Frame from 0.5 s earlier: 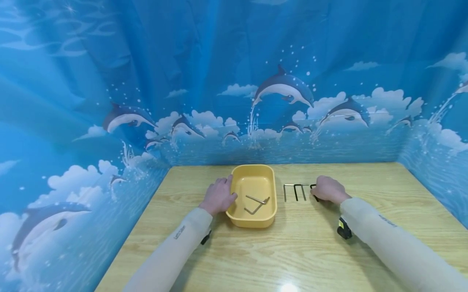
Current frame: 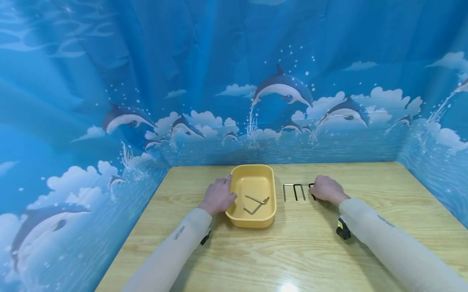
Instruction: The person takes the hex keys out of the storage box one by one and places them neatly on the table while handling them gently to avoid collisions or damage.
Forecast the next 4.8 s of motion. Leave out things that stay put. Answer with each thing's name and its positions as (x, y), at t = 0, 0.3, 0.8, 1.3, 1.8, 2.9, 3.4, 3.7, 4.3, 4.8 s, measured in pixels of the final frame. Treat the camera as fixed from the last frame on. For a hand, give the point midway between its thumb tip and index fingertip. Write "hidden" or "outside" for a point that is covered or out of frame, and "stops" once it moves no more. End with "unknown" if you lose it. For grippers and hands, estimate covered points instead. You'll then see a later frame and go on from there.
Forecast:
silver hex key: (257, 200) (257, 200) (257, 200) (257, 200) (257, 200) (252, 199) (256, 199) (256, 194) (265, 188) (296, 200)
right hand: (314, 194) (314, 194) (314, 189) (294, 185) (270, 187) (261, 199) (262, 194) (260, 192) (274, 187) (300, 199)

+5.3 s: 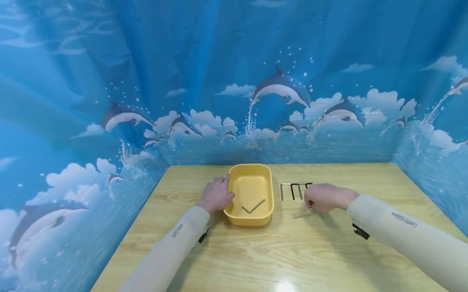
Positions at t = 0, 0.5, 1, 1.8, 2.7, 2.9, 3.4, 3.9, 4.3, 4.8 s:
silver hex key: (307, 212) (311, 209) (311, 210) (305, 213) (319, 198) (318, 196) (317, 197) (318, 193) stops
right hand: (314, 201) (316, 209) (316, 210) (311, 213) (320, 206) (321, 205) (320, 206) (321, 201) (321, 198) (322, 195)

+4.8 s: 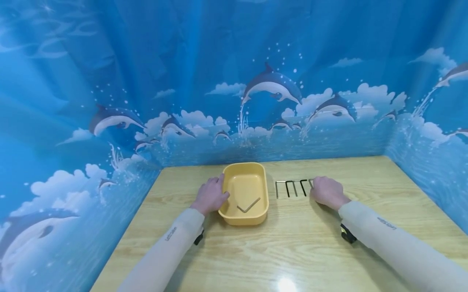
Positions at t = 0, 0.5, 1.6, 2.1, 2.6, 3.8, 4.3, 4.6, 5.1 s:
silver hex key: (249, 207) (249, 207) (249, 207) (249, 207) (249, 207) (246, 210) (243, 204) (244, 199) (256, 199)
right hand: (316, 192) (314, 192) (283, 193) (257, 194) (249, 200) (253, 208) (247, 205) (247, 201) (254, 199)

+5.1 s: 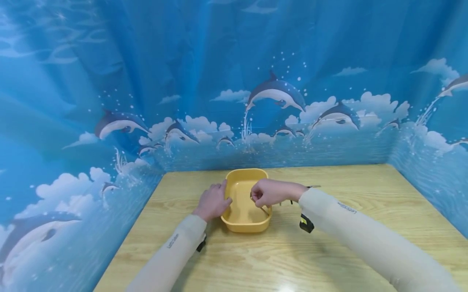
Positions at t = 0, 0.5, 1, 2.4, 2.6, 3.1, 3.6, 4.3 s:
silver hex key: (259, 205) (268, 196) (288, 194) (325, 198) (325, 198) (325, 197) (325, 194) (325, 192)
right hand: (257, 204) (268, 196) (286, 192) (324, 195) (325, 196) (329, 198) stops

